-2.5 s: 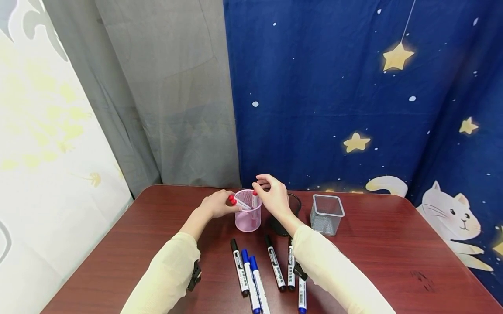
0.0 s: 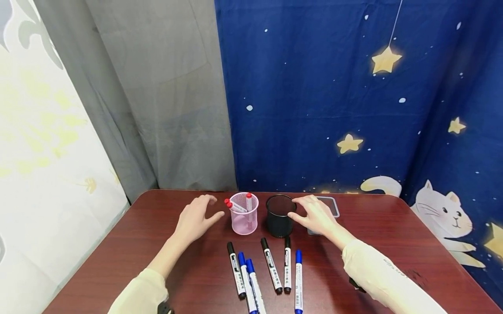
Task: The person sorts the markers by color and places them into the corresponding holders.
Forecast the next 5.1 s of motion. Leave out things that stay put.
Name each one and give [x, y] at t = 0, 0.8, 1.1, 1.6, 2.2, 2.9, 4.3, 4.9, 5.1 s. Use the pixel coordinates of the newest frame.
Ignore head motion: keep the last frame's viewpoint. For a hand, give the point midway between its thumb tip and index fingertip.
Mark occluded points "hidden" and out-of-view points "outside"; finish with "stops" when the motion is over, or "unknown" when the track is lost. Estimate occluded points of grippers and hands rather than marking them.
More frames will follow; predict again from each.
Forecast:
black-capped white marker: [237, 270] [237, 270] [237, 270] [234, 271] [232, 272] [238, 277] [265, 254] [270, 234] [271, 225]
left hand: [215, 209] [225, 272] [229, 276] [231, 276] [229, 279] [231, 278] [261, 257] [269, 233] [269, 224]

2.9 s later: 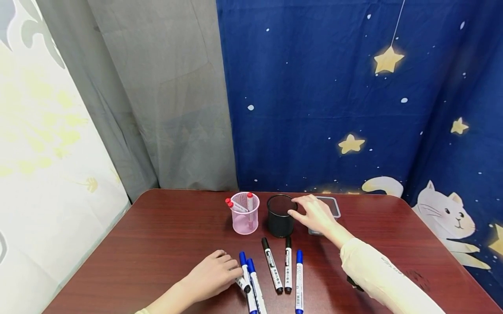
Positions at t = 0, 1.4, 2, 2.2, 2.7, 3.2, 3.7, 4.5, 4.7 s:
black-capped white marker: [239, 277] [266, 254] [271, 234] [272, 225] [272, 203] [273, 195] [277, 190] [277, 195] [283, 207]
left hand: [231, 278] [262, 257] [270, 233] [270, 224] [270, 200] [271, 191] [275, 184] stops

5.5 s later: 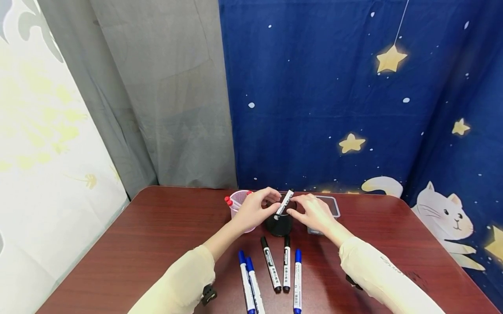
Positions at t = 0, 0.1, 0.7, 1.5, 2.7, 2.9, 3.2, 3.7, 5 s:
black-capped white marker: [271, 265] [271, 265] [271, 265] [271, 265] [271, 265] [271, 265] [272, 265] [270, 266] [284, 259]
left hand: [277, 202] [277, 207] [280, 238] [272, 266] [267, 270] [268, 270] [269, 272] [268, 273] [284, 262]

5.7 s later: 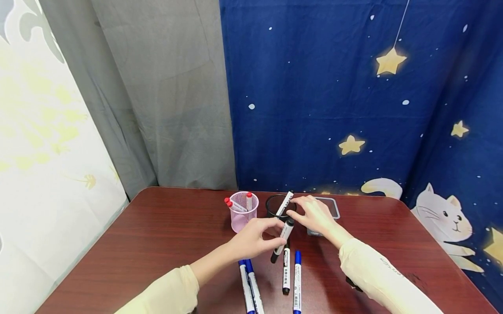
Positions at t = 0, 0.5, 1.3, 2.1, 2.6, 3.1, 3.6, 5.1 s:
black-capped white marker: [282, 241] [279, 223] [281, 201] [278, 192] [278, 191] [279, 193] [283, 209] [283, 209]
left hand: [282, 238] [280, 220] [279, 199] [276, 186] [277, 185] [277, 188] [275, 188] [286, 229]

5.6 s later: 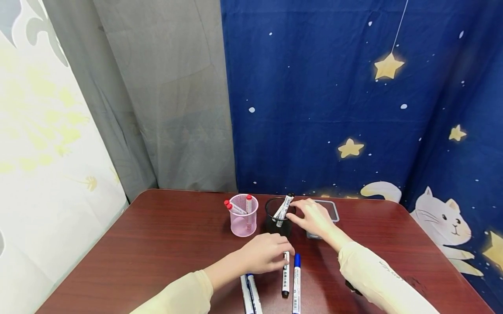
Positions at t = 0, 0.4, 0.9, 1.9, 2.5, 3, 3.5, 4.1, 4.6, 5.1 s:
black-capped white marker: [286, 269] [286, 269] [286, 269] [280, 274] [289, 283] [293, 281] [294, 278] [294, 263] [291, 243] [287, 230]
left hand: [286, 259] [278, 271] [278, 275] [279, 281] [286, 283] [289, 283] [294, 282] [293, 264] [290, 243] [288, 228]

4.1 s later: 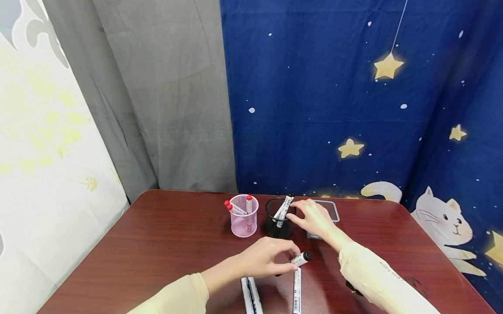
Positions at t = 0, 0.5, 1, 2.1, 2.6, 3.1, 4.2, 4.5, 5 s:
black-capped white marker: [294, 263] [291, 243] [287, 230] [283, 205] [280, 194] [279, 192] [284, 214] stops
left hand: [293, 264] [290, 243] [288, 228] [281, 200] [278, 190] [278, 186] [278, 190] [280, 196] [280, 227]

